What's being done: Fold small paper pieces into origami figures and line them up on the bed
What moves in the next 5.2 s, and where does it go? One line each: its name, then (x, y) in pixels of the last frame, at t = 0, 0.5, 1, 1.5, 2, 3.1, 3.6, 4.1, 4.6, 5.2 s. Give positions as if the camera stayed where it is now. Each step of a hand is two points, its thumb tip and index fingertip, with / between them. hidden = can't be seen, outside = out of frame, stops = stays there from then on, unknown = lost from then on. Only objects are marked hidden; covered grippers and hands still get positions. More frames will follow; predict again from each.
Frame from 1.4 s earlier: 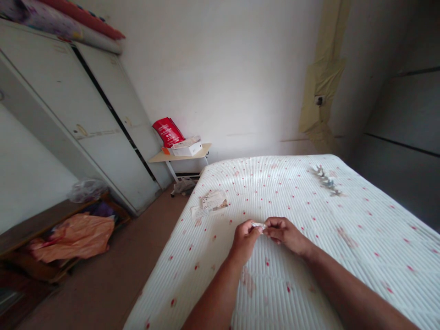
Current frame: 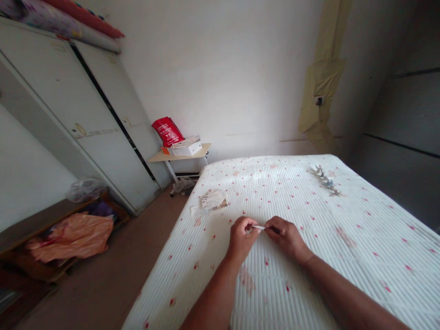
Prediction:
small white folded paper: (258, 227) (262, 238) (263, 242) (262, 241) (261, 238) (263, 238) (263, 238) (263, 236) (267, 236) (268, 235)
left hand: (258, 230)/(257, 228) (255, 237)/(259, 242) (257, 241)/(258, 249) (257, 242)/(258, 249) (258, 240)/(259, 246) (259, 242)/(258, 239) (259, 242)/(258, 238) (258, 237)/(257, 238) (264, 237)/(264, 239) (268, 243)/(267, 238)
right hand: (267, 228)/(266, 231) (267, 235)/(269, 244) (269, 240)/(268, 245) (266, 240)/(267, 247) (268, 237)/(267, 245) (272, 239)/(267, 238) (271, 238)/(267, 238) (272, 237)/(268, 240) (273, 236)/(272, 239) (274, 231)/(268, 236)

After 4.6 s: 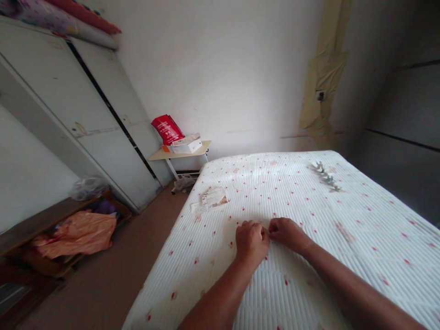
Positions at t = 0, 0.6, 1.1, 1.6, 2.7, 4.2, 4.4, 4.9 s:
left hand: (264, 233)/(263, 234) (267, 239)/(266, 233) (257, 234)/(264, 232) (257, 235)/(263, 235) (260, 236)/(263, 237) (264, 245)/(265, 242) (263, 244)/(266, 241) (259, 238)/(265, 237)
right hand: (272, 232)/(271, 235) (273, 226)/(267, 232) (270, 231)/(266, 235) (270, 232)/(268, 236) (270, 229)/(270, 229) (276, 229)/(271, 230) (273, 229)/(265, 226) (270, 231)/(266, 236)

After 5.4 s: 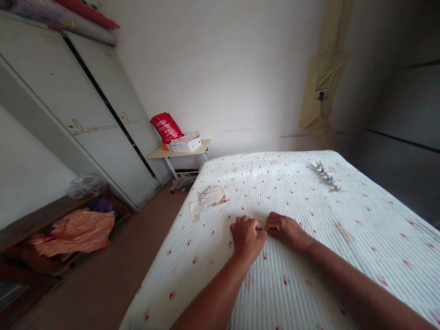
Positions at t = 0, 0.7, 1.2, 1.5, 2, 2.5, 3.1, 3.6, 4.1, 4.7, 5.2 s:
left hand: (261, 231)/(260, 229) (260, 232)/(259, 230) (258, 232)/(260, 228) (258, 232)/(261, 230) (258, 232)/(261, 230) (259, 231)/(262, 231) (257, 234)/(265, 233) (253, 237)/(264, 235) (260, 232)/(262, 235) stops

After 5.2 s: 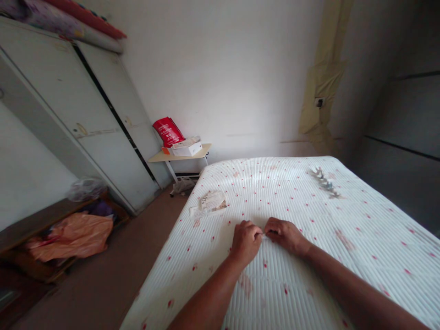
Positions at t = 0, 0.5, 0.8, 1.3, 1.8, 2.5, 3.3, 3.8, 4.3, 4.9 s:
small white folded paper: (263, 235) (262, 233) (262, 233) (262, 230) (263, 221) (263, 225) (264, 225) (265, 223) (264, 223) (261, 224)
left hand: (259, 236)/(262, 236) (257, 234)/(261, 236) (257, 234)/(261, 235) (258, 230)/(261, 232) (262, 224)/(260, 226) (263, 227)/(261, 227) (263, 229)/(259, 227) (265, 230)/(263, 228) (262, 229)/(262, 228) (258, 229)/(259, 226)
right hand: (269, 233)/(267, 239) (266, 234)/(264, 236) (266, 232)/(265, 237) (269, 227)/(265, 223) (267, 222)/(267, 225) (265, 225)/(266, 229) stops

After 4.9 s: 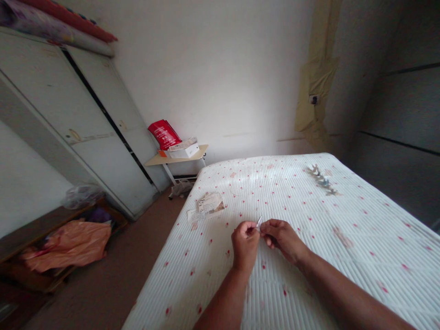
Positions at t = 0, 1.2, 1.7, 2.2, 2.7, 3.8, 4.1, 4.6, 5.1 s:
left hand: (256, 230)/(257, 227) (260, 236)/(264, 230) (258, 234)/(262, 229) (263, 233)/(263, 231) (263, 235)/(263, 234) (259, 232)/(261, 226) (257, 230)/(258, 222) (260, 231)/(260, 224) (260, 229)/(260, 227)
right hand: (260, 227)/(263, 232) (264, 228)/(268, 235) (266, 230)/(265, 234) (267, 231)/(264, 229) (266, 233)/(268, 235) (266, 232)/(267, 236) (269, 222)/(266, 228) (266, 231)/(267, 232) (266, 231)/(266, 228)

